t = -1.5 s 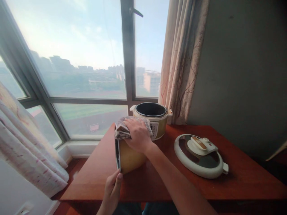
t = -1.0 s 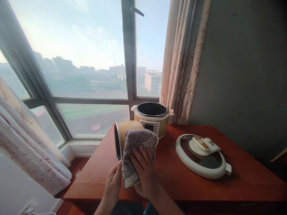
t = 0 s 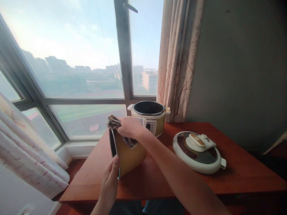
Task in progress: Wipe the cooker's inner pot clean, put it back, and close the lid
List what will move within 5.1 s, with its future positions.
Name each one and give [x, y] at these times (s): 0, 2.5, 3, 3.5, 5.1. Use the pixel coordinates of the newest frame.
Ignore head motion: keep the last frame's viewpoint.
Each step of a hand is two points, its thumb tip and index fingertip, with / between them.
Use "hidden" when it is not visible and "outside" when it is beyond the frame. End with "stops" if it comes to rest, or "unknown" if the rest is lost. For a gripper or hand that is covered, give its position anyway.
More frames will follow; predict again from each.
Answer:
gold inner pot with black interior: [129, 154] hidden [121, 160] [130, 161] [130, 157]
gray patterned towel: [124, 131] [135, 156] [146, 151] [157, 146] [155, 158]
right hand: [117, 128]/[117, 126] [132, 184]/[121, 156] unknown

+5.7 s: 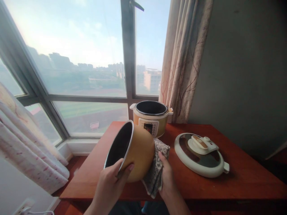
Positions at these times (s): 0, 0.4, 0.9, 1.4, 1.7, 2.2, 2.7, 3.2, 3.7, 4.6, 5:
gold inner pot with black interior: [130, 152] [121, 148] [116, 144] [119, 145] [128, 151] [154, 159] [157, 161] [157, 161] [155, 109] [151, 100] [151, 104]
left hand: [132, 165]/[129, 172] [128, 163]/[126, 167] [120, 156]/[115, 162] [122, 161]/[117, 167] [132, 173]/[128, 181] [152, 187]/[148, 188] [131, 142]/[131, 142] [137, 145]/[132, 155] [131, 95]/[129, 100] [136, 94]/[134, 98] [137, 100]/[138, 98]
right hand: [157, 151]/[149, 148] [161, 154]/[152, 157] [162, 158]/[160, 154] [161, 159]/[163, 149] [161, 159]/[162, 149] [178, 139]/[175, 137] [180, 148]/[177, 142] [179, 150]/[178, 142] [183, 99]/[182, 92] [167, 94]/[167, 90] [166, 101]/[166, 99]

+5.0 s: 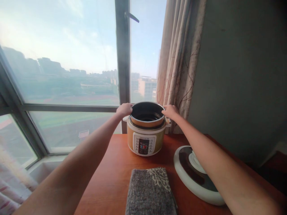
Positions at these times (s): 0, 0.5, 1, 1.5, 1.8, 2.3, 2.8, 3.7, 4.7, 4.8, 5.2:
gold inner pot with black interior: [148, 115] [148, 119] [148, 120] [148, 126] [149, 129] [147, 131] [147, 131] [147, 131] [147, 131] [147, 131] hidden
gold and white cooker base: [146, 137] [146, 137] [147, 141] [147, 147] [147, 150] [148, 153] [148, 153] [148, 153] [147, 155] stops
round white and brown cooker lid: [199, 173] [199, 173] [199, 173] [199, 173] [199, 173] [199, 173] [199, 173] [202, 173] [171, 125] [160, 122] [147, 125]
left hand: [132, 110]/[133, 108] [132, 117]/[134, 115] [130, 119]/[132, 117] [129, 122]/[131, 121] [130, 123]/[131, 122] [130, 122]/[130, 123] [123, 141]/[120, 132] [126, 151]/[126, 143] [120, 128]/[123, 122] stops
right hand: [163, 112]/[163, 109] [163, 119]/[162, 117] [163, 119]/[160, 117] [165, 122]/[161, 119] [167, 123]/[162, 121] [168, 123]/[167, 119] [194, 149]/[196, 146] [196, 152]/[198, 150] [171, 105]/[171, 103] [158, 104]/[161, 102] [144, 108]/[149, 109]

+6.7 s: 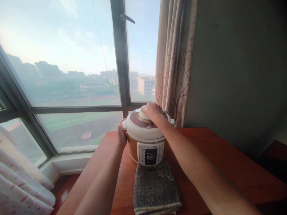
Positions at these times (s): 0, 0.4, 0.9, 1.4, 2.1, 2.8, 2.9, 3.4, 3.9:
left hand: [122, 124]/[125, 119] [123, 124]/[125, 119] [123, 124]/[125, 119] [123, 124]/[125, 119] [122, 124]/[125, 119] [122, 125]/[125, 122] [121, 126]/[125, 126] [124, 124]/[127, 125] [125, 124]/[128, 124]
right hand: [142, 108]/[147, 108] [141, 108]/[146, 108] [141, 110]/[146, 111] [142, 111]/[146, 109] [142, 111]/[145, 110] [168, 113]/[167, 111] [176, 120]/[174, 119] [174, 123]/[174, 130] [174, 125]/[174, 128]

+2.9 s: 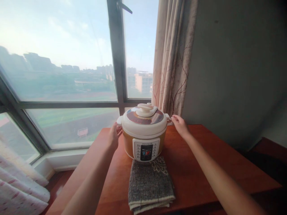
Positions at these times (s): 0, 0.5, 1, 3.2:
gold and white cooker base: [144, 145] [145, 144] [145, 144] [185, 144]
round white and brown cooker lid: [144, 119] [145, 119] [144, 119] [188, 122]
left hand: [116, 123]/[121, 122] [119, 121]/[123, 121] [120, 121]/[124, 121] [147, 147]/[148, 145]
right hand: [172, 117]/[170, 116] [170, 120]/[170, 127] [170, 122]/[170, 125] unknown

